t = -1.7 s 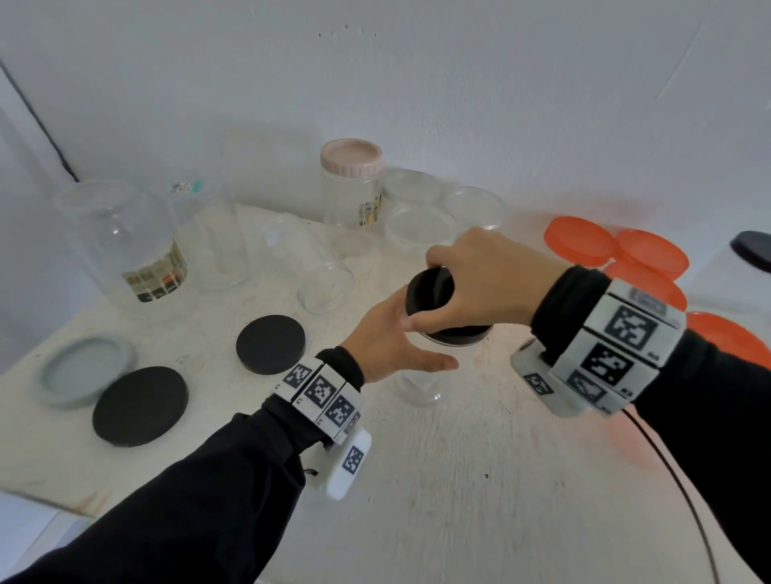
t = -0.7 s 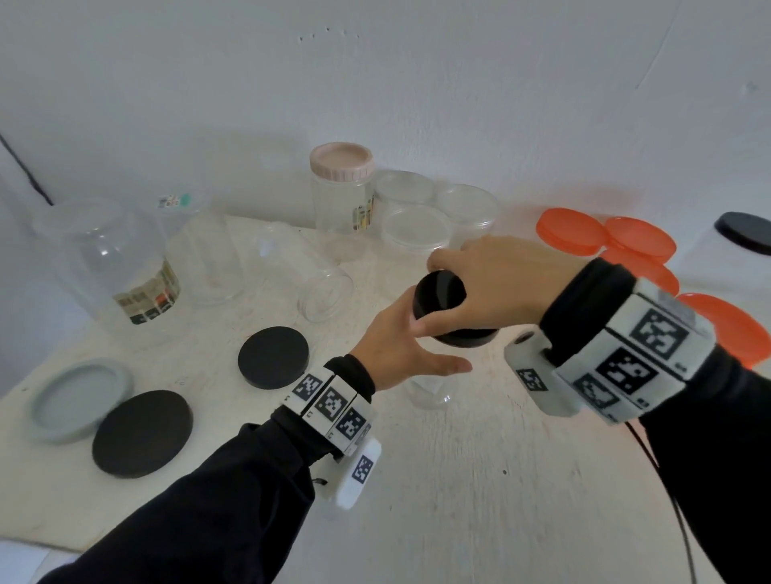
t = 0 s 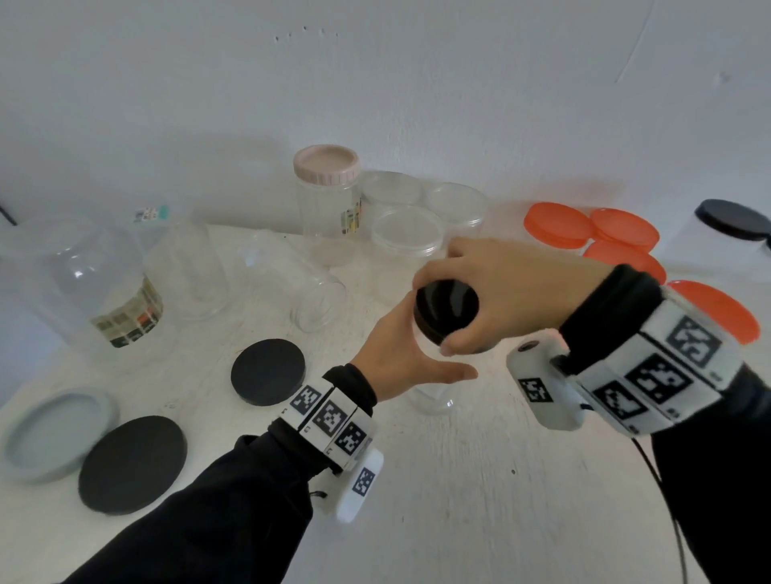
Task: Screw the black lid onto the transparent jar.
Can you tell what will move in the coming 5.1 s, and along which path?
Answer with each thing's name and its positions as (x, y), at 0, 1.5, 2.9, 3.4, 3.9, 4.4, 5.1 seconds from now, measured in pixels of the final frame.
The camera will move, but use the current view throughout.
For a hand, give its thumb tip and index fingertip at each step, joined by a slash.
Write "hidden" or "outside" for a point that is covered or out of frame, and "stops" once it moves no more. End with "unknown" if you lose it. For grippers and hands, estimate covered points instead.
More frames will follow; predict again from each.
black lid: (452, 313) (517, 353) outside outside outside stops
transparent jar: (438, 373) (485, 407) (766, 360) (769, 356) outside stops
left hand: (474, 367)/(450, 293) (543, 421)/(514, 328) (767, 402)/(746, 340) (767, 399)/(746, 340) (770, 399)/(746, 340) (769, 400)/(748, 341) outside/(739, 323)
right hand: (430, 346)/(414, 290) (494, 387)/(475, 309) outside outside outside outside outside

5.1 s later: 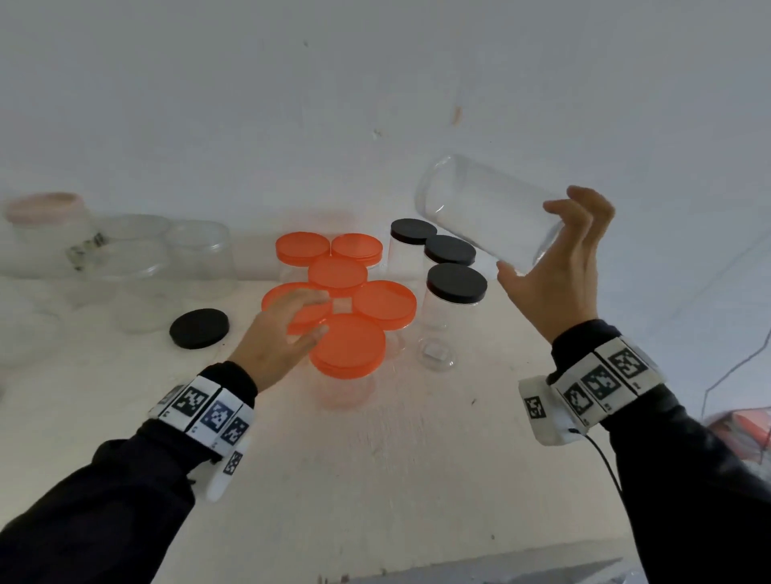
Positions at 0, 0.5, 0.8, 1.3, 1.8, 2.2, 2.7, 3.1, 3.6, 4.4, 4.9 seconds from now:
black lid: (199, 328) (210, 327) (218, 332) (214, 351) (140, 351) (45, 348) (24, 332) (90, 332) (99, 341) (96, 349) (95, 352)
transparent jar: (490, 212) (246, 225) (214, 234) (176, 241) (119, 278) (118, 326) (95, 375) (77, 395) (48, 405) (14, 411) (25, 411)
left hand: (325, 326)/(328, 297) (207, 341)/(208, 316) (211, 353)/(212, 312) (200, 371)/(204, 338) (125, 356)/(124, 328) (3, 352)/(15, 313) outside (29, 351)/(61, 301) (50, 379)/(48, 287) (78, 399)/(61, 338) (81, 402)/(57, 343)
right hand: (501, 257)/(543, 207) (283, 286)/(326, 232) (253, 296)/(290, 238) (209, 297)/(256, 260) (129, 342)/(193, 281) (112, 386)/(167, 324) (107, 428)/(143, 361) (86, 429)/(121, 365) (66, 435)/(125, 335) (45, 382)/outside (47, 383)/outside

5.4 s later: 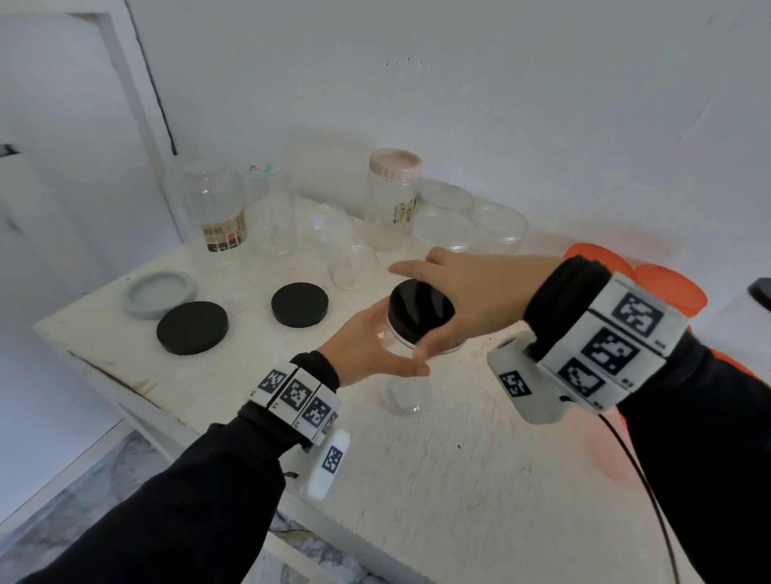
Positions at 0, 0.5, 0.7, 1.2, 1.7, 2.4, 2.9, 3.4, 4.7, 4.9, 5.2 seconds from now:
black lid: (424, 312) (429, 317) (427, 319) (427, 317) (432, 320) (432, 323) (435, 326) (438, 329) (446, 329) stops
transparent jar: (413, 367) (416, 372) (415, 371) (416, 371) (419, 373) (419, 375) (421, 378) (425, 379) (432, 382) stops
left hand: (430, 367)/(426, 299) (431, 368)/(428, 302) (430, 369)/(429, 306) (434, 371)/(430, 303) (449, 378)/(432, 300) (442, 374)/(429, 307) (446, 377)/(432, 308) (448, 378)/(432, 310) (455, 380)/(442, 307) stops
right hand: (409, 352)/(388, 276) (383, 334)/(401, 286) (422, 366)/(378, 296) (415, 360)/(381, 290) (424, 363)/(381, 295) (437, 362)/(388, 300) (435, 370)/(385, 305) (438, 372)/(390, 309) (403, 345)/(424, 300) (437, 375)/(400, 299) (406, 345)/(426, 297)

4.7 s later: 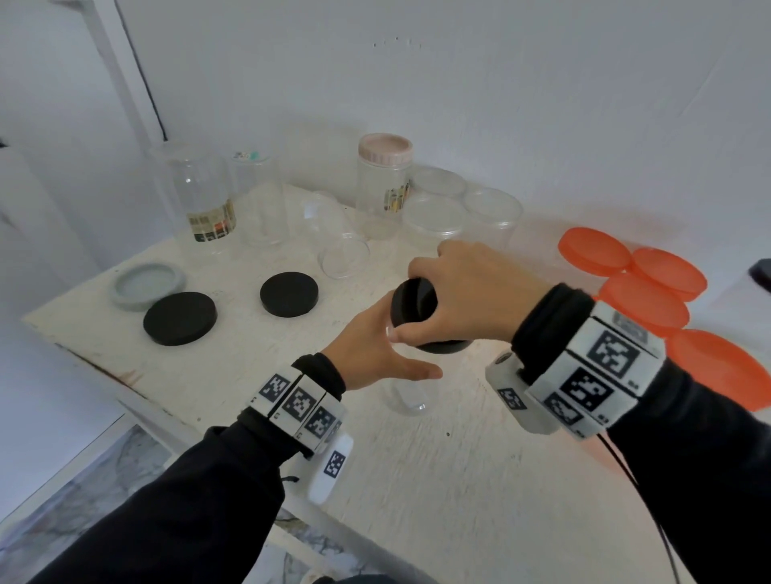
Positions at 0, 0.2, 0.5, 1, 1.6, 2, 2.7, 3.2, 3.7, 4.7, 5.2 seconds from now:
black lid: (429, 314) (429, 316) (431, 317) (431, 320) (440, 331) (501, 366) outside outside outside outside outside
transparent jar: (418, 368) (418, 370) (420, 371) (417, 373) (423, 382) (474, 421) outside outside outside outside outside
clear jar with orange lid: (614, 443) (614, 443) (614, 443) (614, 443) (614, 443) (614, 443) (614, 443) (656, 425) (663, 424) (619, 383) (618, 373)
clear jar with orange lid: hidden hidden hidden hidden hidden hidden (601, 338) (601, 338) (601, 338) (561, 319) (550, 314)
left hand: (440, 366)/(429, 293) (441, 367)/(429, 294) (444, 368)/(432, 295) (447, 371)/(430, 297) (457, 379)/(439, 301) (507, 419)/(494, 335) (680, 472)/(681, 370) (700, 450)/(700, 387) (725, 456)/(706, 396) (645, 416)/(649, 349) (646, 399)/(642, 340)
right hand: (384, 330)/(408, 285) (418, 360)/(383, 284) (386, 331)/(411, 282) (396, 346)/(401, 285) (408, 358)/(394, 296) (460, 392)/(437, 315) (749, 535)/(715, 413) outside outside outside outside

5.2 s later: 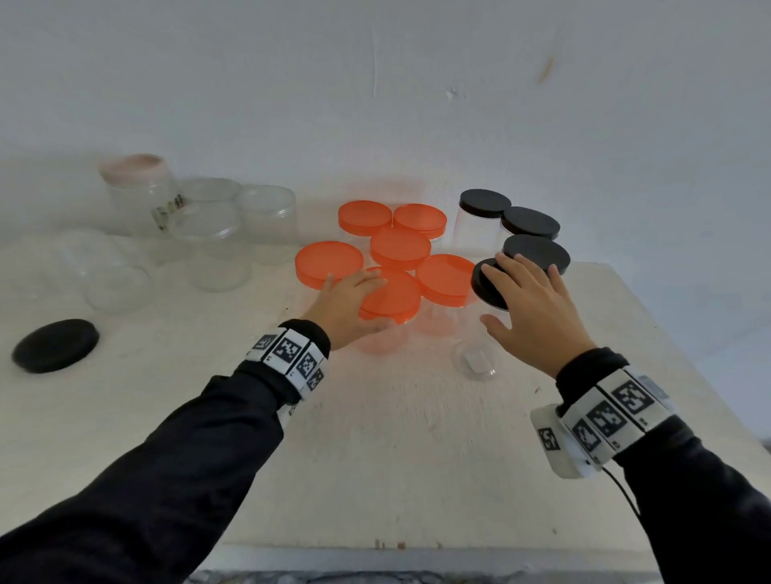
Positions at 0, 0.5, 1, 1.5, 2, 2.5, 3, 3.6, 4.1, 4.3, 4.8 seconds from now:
black lid: (55, 346) (55, 346) (82, 345) (98, 349) (50, 322) (24, 314) (36, 276) (74, 242) (139, 244) (141, 246) (116, 240)
transparent jar: (101, 272) (101, 272) (101, 272) (101, 272) (108, 263) (114, 268) (133, 283) (153, 282) (150, 297) stops
left hand: (393, 318)/(386, 275) (240, 323)/(243, 315) (82, 358)/(71, 307) (71, 366)/(84, 314) (26, 336)/(25, 281) (1, 327)/outside (5, 286)/(2, 238) (35, 248)/(45, 204) (104, 254)/(129, 213) (106, 256)/(134, 215) (126, 296)/(100, 223)
right hand: (480, 314)/(484, 265) (323, 311)/(316, 289) (123, 304)/(98, 252) (104, 305)/(73, 265) (80, 296)/(96, 260) (99, 292)/(117, 234) (79, 280)/(94, 205) (103, 294)/(139, 249) (102, 293)/(131, 239) (99, 293)/(127, 236) (46, 247)/(83, 179)

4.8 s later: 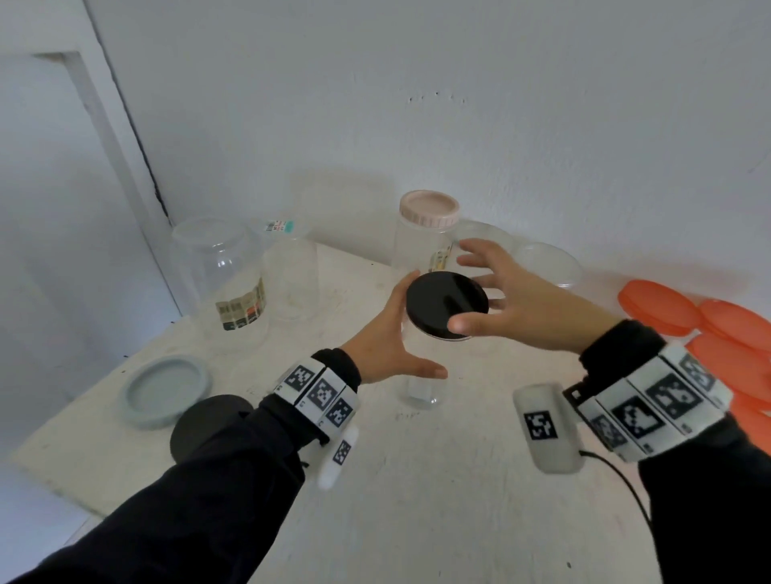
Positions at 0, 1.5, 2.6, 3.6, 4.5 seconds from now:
black lid: (447, 303) (446, 317) (447, 322) stops
transparent jar: (431, 359) (434, 373) (436, 376) stops
left hand: (448, 370)/(419, 274) (448, 378)/(450, 309) stops
right hand: (442, 325)/(452, 238) (426, 354)/(413, 297) (424, 353)/(413, 300) (417, 343)/(420, 302) (418, 347)/(414, 300)

